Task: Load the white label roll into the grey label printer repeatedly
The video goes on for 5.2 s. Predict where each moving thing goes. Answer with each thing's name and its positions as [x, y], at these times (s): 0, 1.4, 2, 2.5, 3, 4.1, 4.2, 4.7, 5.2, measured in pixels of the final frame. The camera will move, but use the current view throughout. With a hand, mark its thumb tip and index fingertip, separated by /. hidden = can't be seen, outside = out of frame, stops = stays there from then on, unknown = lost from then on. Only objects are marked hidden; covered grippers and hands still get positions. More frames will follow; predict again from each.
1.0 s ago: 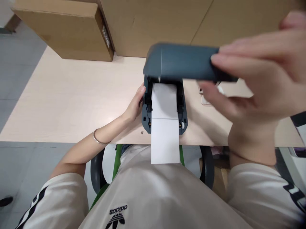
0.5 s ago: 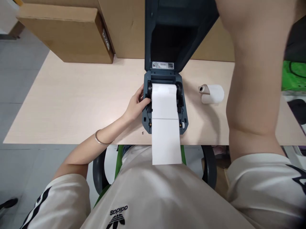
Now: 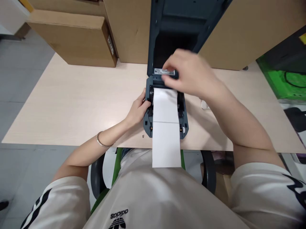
large white label roll: [165, 98] hidden [195, 90] stops
small white paper roll: [205, 104] [205, 104] [205, 104] [210, 101] [226, 89] [159, 94] [160, 93] [159, 95] [162, 97]

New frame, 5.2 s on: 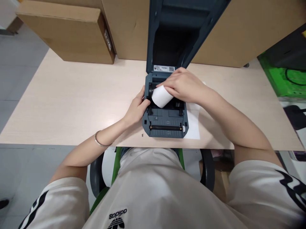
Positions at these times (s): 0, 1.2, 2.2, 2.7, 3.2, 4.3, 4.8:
grey label printer lid: [179, 31] [179, 31] [179, 31] [173, 72] [168, 101] hidden [186, 15]
small white paper roll: [162, 95] [165, 104] stops
left hand: [149, 100]/[152, 84] [154, 102]/[151, 84] [158, 102]/[155, 85] [140, 84]/[154, 86] unknown
right hand: [164, 86]/[159, 91] [171, 134]/[157, 125] [222, 72]/[204, 81] unknown

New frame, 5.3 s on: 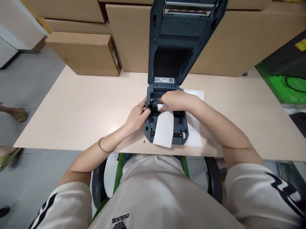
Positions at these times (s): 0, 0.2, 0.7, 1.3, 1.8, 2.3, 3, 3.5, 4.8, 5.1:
large white label roll: [197, 95] [197, 95] [197, 95] [197, 95] [197, 95] [193, 98] [192, 98] [164, 101] [165, 103] [166, 103]
small white paper roll: [164, 107] [164, 107] [213, 95] [216, 104] [215, 106] stops
right hand: [162, 109]/[163, 107] [161, 110]/[162, 108] [204, 101]/[205, 95] [203, 103]/[204, 100] [206, 91]/[206, 91] [189, 106]/[189, 94] [199, 111]/[187, 97] [164, 109]/[167, 97] [157, 152]/[154, 127] [158, 156]/[155, 131]

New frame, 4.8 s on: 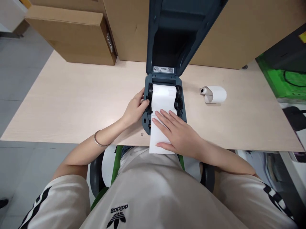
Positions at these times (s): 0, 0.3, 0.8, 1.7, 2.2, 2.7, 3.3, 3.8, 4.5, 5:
grey label printer lid: [178, 32] [178, 32] [178, 32] [171, 96] [168, 99] [167, 100] [175, 89] [177, 61] [179, 27] [179, 27]
large white label roll: [164, 94] [164, 95] [164, 95] [164, 95] [164, 95] [164, 95] [164, 95] [164, 95] [163, 95] [166, 87]
right hand: [154, 143]/[152, 119] [156, 148]/[153, 123] [211, 63]/[221, 15] [187, 117]/[177, 80] [178, 131]/[166, 109] [175, 136]/[171, 106] [193, 119]/[196, 87] unknown

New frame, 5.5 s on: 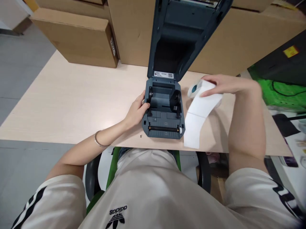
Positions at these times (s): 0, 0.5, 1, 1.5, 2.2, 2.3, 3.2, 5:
grey label printer lid: [182, 35] [182, 35] [182, 35] [182, 35] [182, 35] [182, 35] [182, 35] [165, 105]
large white label roll: [202, 90] [194, 98] stops
small white paper roll: [211, 99] [211, 99] [220, 88] [161, 98] [164, 107] [165, 108] [163, 109] hidden
left hand: [148, 104]/[154, 88] [148, 104]/[153, 89] [148, 104]/[153, 89] [148, 104]/[153, 89] [148, 104]/[153, 90] [148, 104]/[153, 91] [153, 105]/[150, 91] [139, 89]/[156, 91]
right hand: [197, 96]/[199, 89] [198, 89]/[195, 78] [209, 93]/[212, 87] [159, 103]/[159, 96] [173, 118]/[175, 122] [166, 126]/[165, 125] [158, 136]/[158, 126] [175, 131]/[174, 117]

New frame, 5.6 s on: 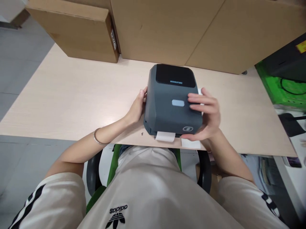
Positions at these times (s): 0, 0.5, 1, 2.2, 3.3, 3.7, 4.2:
grey label printer lid: [173, 100] [178, 72] [186, 29] stops
small white paper roll: hidden [166, 102] [166, 102] [168, 99] [204, 101] [214, 102] [211, 104]
left hand: [144, 87]/[161, 88] [159, 102]/[151, 90] [153, 102]/[154, 91] [149, 100]/[156, 90] stops

